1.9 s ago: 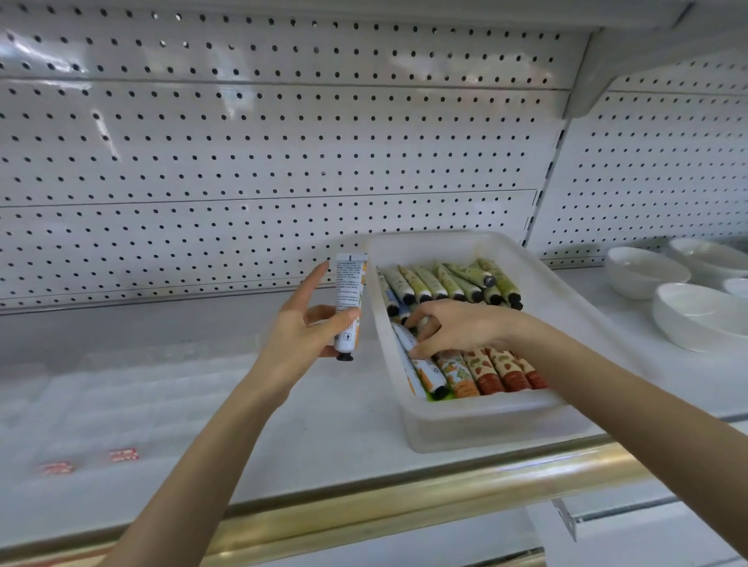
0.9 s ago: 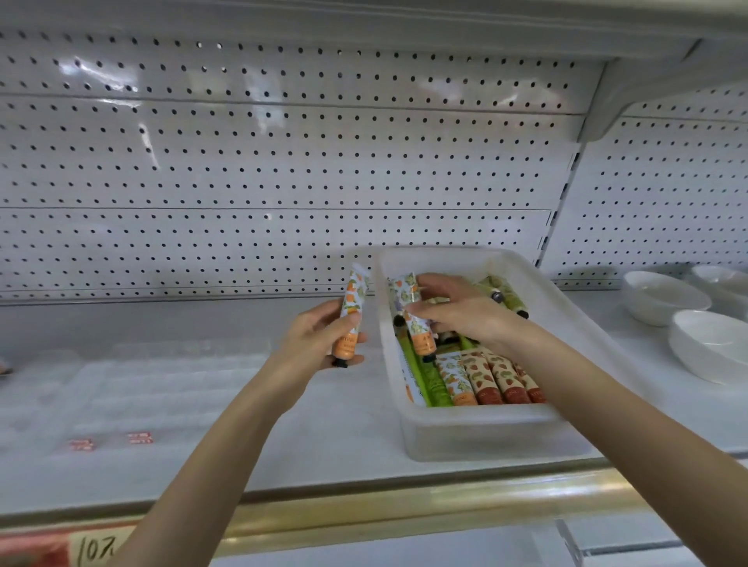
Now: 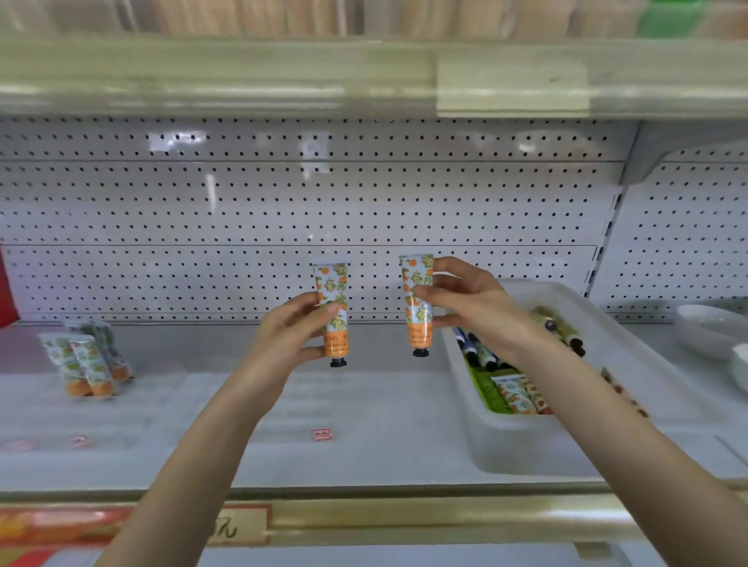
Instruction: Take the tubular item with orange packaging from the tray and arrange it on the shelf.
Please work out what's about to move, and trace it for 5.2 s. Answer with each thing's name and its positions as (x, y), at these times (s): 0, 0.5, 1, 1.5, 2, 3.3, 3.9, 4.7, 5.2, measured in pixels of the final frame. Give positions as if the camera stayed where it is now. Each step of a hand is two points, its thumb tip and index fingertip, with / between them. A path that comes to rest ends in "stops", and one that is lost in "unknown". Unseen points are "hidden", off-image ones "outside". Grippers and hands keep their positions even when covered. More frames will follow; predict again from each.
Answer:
orange-print hand cream tube: (333, 313) (196, 347) (199, 369) (150, 372) outside (43, 380) (33, 381) stops
orange-print hand cream tube: (418, 304) (292, 355) (279, 375) (230, 378) (84, 362) (73, 381) stops
left hand: (335, 306)/(341, 305) (192, 341)/(211, 340) (191, 369)/(202, 355) (133, 375)/(156, 356) outside (36, 386)/(36, 369) (25, 390)/(24, 373) outside/(3, 289) (126, 357)/(145, 303)
right hand: (414, 289)/(411, 273) (284, 337)/(284, 320) (272, 365)/(277, 345) (224, 368)/(232, 348) (73, 357)/(91, 339) (68, 380)/(73, 367) (63, 386)/(75, 372) (120, 343)/(172, 297) (281, 403)/(333, 352)

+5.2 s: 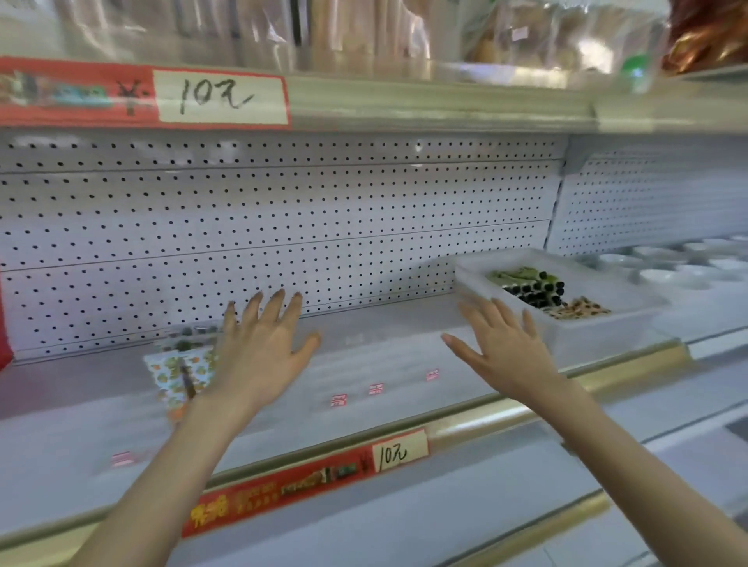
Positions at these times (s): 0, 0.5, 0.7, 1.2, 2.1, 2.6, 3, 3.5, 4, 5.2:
orange-print hand cream tube: hidden hidden (545, 315) (545, 315) (557, 307) (564, 273) (559, 254) (510, 273) (499, 288) (486, 257)
orange-print hand cream tube: hidden hidden hidden hidden (531, 317) (531, 317) (531, 317) (531, 317) (528, 310) (521, 262)
left hand: (318, 324)/(298, 285) (441, 338)/(412, 308) (455, 323)/(427, 297) (480, 295)/(453, 279) (537, 268)/(501, 256) (548, 263)/(539, 265) (545, 269)/(541, 264) (497, 286)/(493, 281) (489, 300)/(483, 294) (473, 267)/(471, 260)
right hand: (447, 334)/(459, 298) (552, 336)/(552, 305) (560, 319)/(561, 295) (557, 293)/(556, 281) (543, 323)/(512, 299) (538, 262)/(535, 260) (533, 241)/(535, 237) (515, 299)/(499, 293) (527, 326)/(516, 317) (522, 257)/(502, 248)

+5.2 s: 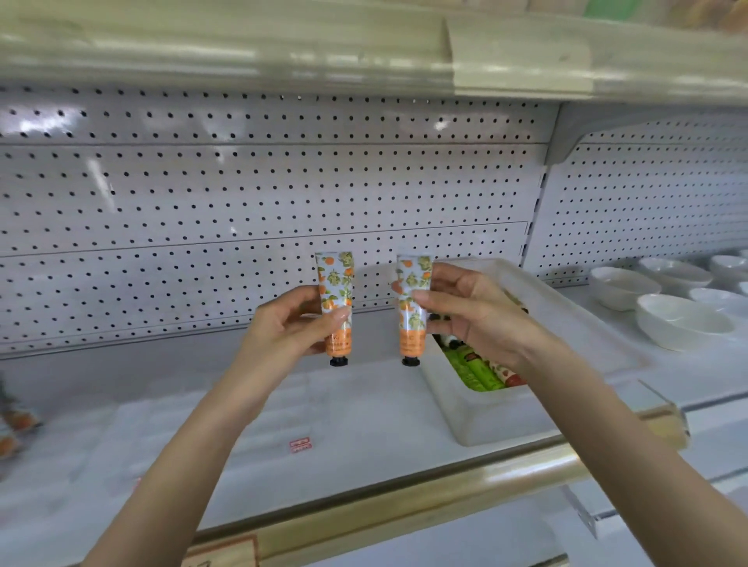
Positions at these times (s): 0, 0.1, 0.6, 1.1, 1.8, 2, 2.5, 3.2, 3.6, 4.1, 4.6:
orange-print hand cream tube: (337, 306) (326, 313) (283, 404) (168, 512) outside outside outside outside outside outside outside
orange-print hand cream tube: (413, 309) (401, 320) (355, 397) (301, 466) outside outside outside outside outside outside outside
left hand: (343, 310)/(347, 297) (333, 319)/(337, 304) (294, 414)/(289, 385) (188, 513)/(190, 473) outside outside outside outside outside outside outside
right hand: (418, 300)/(399, 280) (403, 310)/(387, 289) (350, 390)/(344, 362) (297, 454)/(294, 425) outside outside outside outside outside outside outside/(70, 346)

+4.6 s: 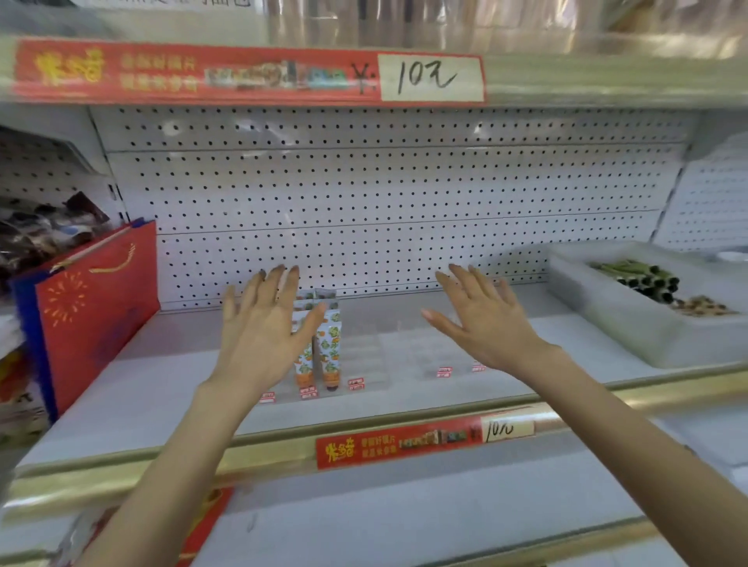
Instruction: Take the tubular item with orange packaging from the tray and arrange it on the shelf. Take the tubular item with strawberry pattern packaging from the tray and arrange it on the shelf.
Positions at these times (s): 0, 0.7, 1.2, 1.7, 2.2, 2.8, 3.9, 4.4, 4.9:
strawberry-print hand cream tube: hidden hidden hidden (677, 313) (677, 313) (682, 312) (713, 245) (700, 236) (690, 240)
left hand: (323, 306)/(294, 270) (512, 326)/(463, 284) (617, 328)/(543, 292) (616, 288)/(562, 263) (626, 274)/(598, 250) (681, 260)/(627, 245) (690, 268)/(682, 260) (689, 254)/(683, 248) (676, 257)/(657, 255)
right hand: (427, 310)/(437, 267) (587, 339)/(593, 302) (685, 318)/(678, 287) (688, 278)/(682, 258) (669, 300)/(655, 279) (671, 325)/(629, 301) (693, 238)/(686, 235) (691, 227)/(669, 237) (689, 320)/(657, 306)

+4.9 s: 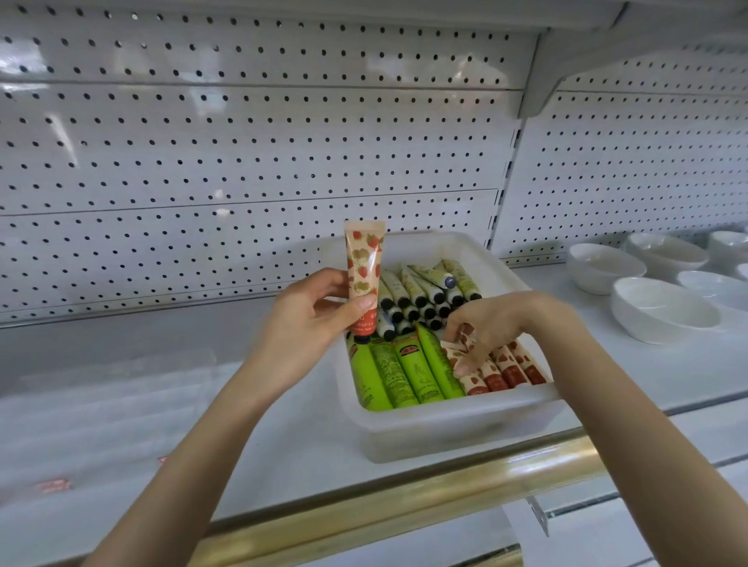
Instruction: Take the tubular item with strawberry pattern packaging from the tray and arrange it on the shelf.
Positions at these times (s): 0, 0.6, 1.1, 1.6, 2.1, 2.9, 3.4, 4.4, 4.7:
strawberry-print hand cream tube: (363, 278) (339, 280) (204, 255) (47, 285) outside outside outside (79, 348) (74, 350)
strawberry-print hand cream tube: (465, 367) (455, 361) (410, 276) (234, 306) (162, 386) (24, 383) (85, 309) (116, 341) (112, 344)
left hand: (376, 300)/(372, 286) (348, 296)/(347, 286) (227, 267)/(220, 248) (92, 297)/(88, 273) outside outside outside (86, 367)/(86, 342) (84, 365)/(85, 335)
right hand: (453, 375)/(441, 340) (454, 381)/(441, 362) (402, 268)/(393, 249) (241, 275)/(246, 262) (164, 346)/(173, 319) (40, 346)/(64, 338) (104, 280)/(117, 288) (105, 355)/(121, 328) (103, 358)/(116, 329)

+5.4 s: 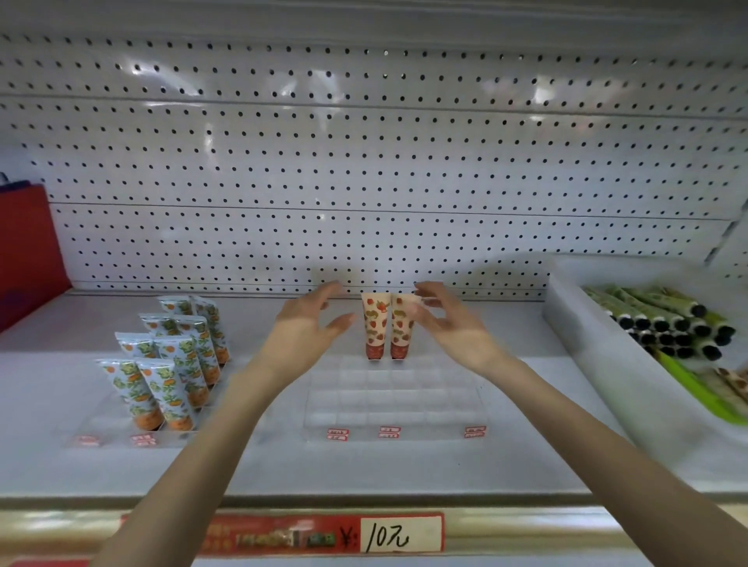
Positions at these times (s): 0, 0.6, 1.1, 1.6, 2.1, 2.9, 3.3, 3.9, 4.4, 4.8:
strawberry-print hand cream tube: hidden hidden hidden hidden outside outside outside outside outside (745, 316)
left hand: (355, 312)/(341, 280) (372, 317)/(351, 264) (460, 336)/(437, 272) (645, 346)/(603, 290) (725, 338)/(674, 288) (736, 332)/(696, 292) outside outside outside (741, 329)/(746, 311)
right hand: (404, 302)/(413, 284) (463, 347)/(488, 292) (562, 363)/(580, 311) (715, 342)/(683, 309) (735, 364)/(706, 344) outside outside outside (746, 378)/(738, 350) (746, 404)/(738, 357)

